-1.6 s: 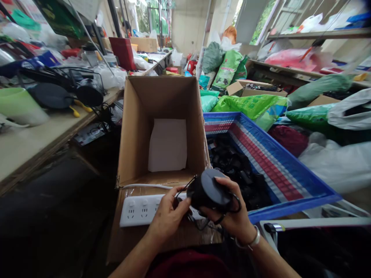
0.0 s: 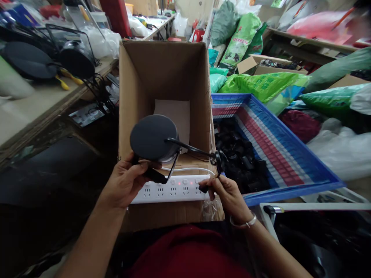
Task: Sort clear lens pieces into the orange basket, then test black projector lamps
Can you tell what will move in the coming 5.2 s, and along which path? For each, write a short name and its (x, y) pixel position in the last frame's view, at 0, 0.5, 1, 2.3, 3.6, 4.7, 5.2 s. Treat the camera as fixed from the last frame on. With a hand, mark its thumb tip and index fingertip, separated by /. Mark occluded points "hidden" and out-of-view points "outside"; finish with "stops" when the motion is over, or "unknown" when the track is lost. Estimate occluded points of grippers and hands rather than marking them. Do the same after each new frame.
black projector lamp with cord: (154, 140) (153, 142) (155, 146) (166, 162) (212, 176) hidden hidden
left hand: (149, 163)/(147, 155) (146, 166)/(143, 159) (149, 164)/(147, 157) (152, 165)/(150, 149) (200, 198)/(192, 156) (201, 188)/(201, 171) unknown
right hand: (212, 183)/(207, 189) (203, 185)/(201, 186) (199, 191)/(195, 188) (197, 192)/(194, 191) (217, 187)/(222, 169) unknown

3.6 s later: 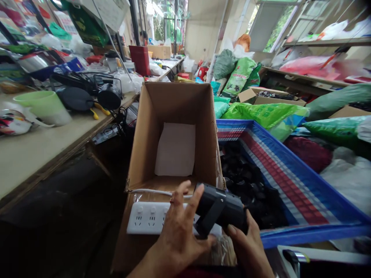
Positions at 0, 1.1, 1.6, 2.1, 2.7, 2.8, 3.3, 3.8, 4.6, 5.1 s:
black projector lamp with cord: hidden hidden (244, 213) (251, 206) (266, 222) (254, 224) (228, 222) (218, 207) (196, 200) (184, 186)
left hand: (208, 234)/(201, 187) (209, 221)/(208, 201) unknown

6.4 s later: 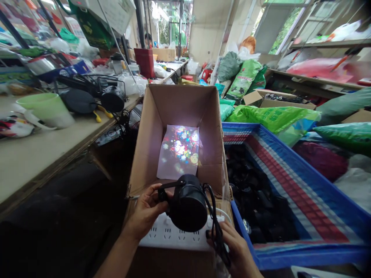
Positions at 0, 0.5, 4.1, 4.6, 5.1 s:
black projector lamp with cord: hidden hidden hidden (246, 223) (272, 191)
right hand: (214, 240)/(210, 244) (214, 238)/(211, 240) (239, 214)/(244, 215) (244, 199)/(245, 201) (296, 182)/(303, 187)

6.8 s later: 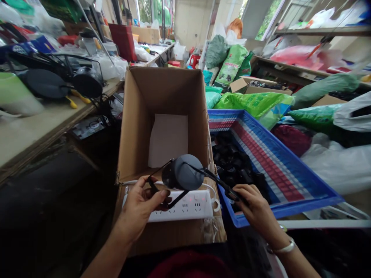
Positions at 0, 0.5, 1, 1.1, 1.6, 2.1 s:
black projector lamp with cord: (183, 173) (179, 181) (178, 183) (179, 183) (188, 185) (188, 186)
left hand: (168, 189)/(158, 182) (163, 191)/(154, 180) (162, 192)/(154, 182) (162, 192)/(155, 181) (169, 186)/(164, 175) (169, 189)/(163, 178)
right hand: (233, 196)/(229, 193) (203, 205)/(199, 204) (202, 205)/(194, 204) (201, 210)/(193, 210) (201, 211)/(192, 208) (200, 211)/(195, 207)

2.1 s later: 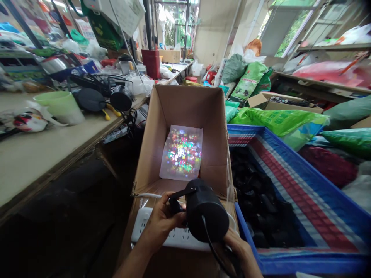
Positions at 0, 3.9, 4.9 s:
black projector lamp with cord: hidden (264, 206) (243, 229)
left hand: (188, 213)/(181, 198) (226, 210)/(222, 191) (228, 227)/(220, 215)
right hand: (218, 244)/(212, 237) (275, 219)/(261, 192) (244, 249)/(248, 212)

